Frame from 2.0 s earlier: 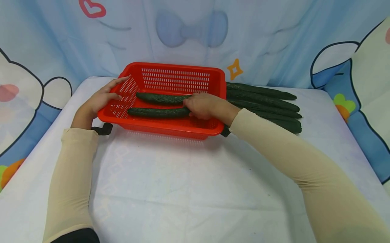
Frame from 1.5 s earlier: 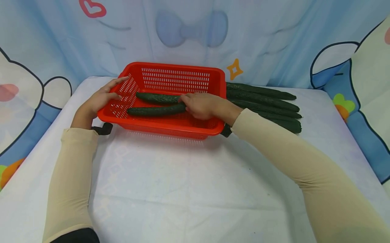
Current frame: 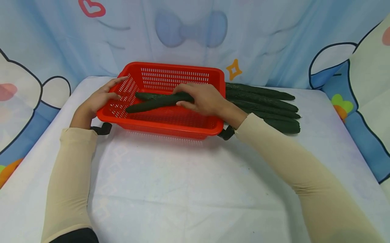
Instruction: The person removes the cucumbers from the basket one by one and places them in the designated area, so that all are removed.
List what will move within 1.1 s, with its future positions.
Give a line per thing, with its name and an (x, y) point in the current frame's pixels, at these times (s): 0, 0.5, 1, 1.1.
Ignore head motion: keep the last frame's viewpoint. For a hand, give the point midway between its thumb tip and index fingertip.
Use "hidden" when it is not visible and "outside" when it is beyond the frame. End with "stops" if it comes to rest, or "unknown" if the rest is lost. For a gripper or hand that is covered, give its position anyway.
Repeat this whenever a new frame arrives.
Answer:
long dark green cucumber: (167, 101) (168, 87) (173, 87) (176, 88)
right hand: (187, 100) (191, 89) (198, 90) (200, 91)

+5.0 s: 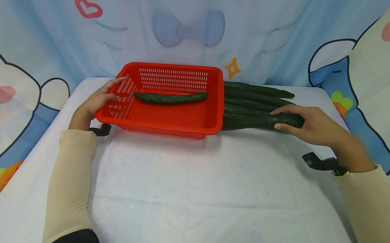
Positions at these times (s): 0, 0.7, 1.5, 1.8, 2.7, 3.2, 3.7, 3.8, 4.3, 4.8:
long dark green cucumber: (259, 122) (255, 125) (252, 129) (251, 129) (248, 129) (244, 131) stops
right hand: (284, 122) (282, 126) (280, 133) (279, 134) (277, 134) (271, 132) (256, 138) (252, 137) (227, 109) (205, 103)

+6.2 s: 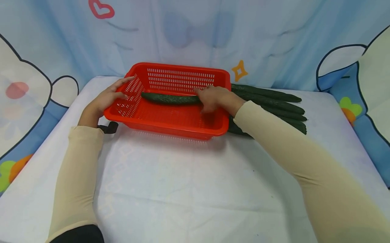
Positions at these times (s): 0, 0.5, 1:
right hand: (207, 102) (208, 112) (207, 110)

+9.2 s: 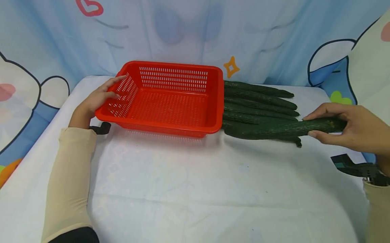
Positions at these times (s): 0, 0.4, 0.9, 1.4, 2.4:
curved dark green cucumber: (284, 130) (259, 134) (252, 136) (250, 138) (248, 138)
right hand: (315, 129) (287, 135) (280, 139) (278, 143) (277, 142)

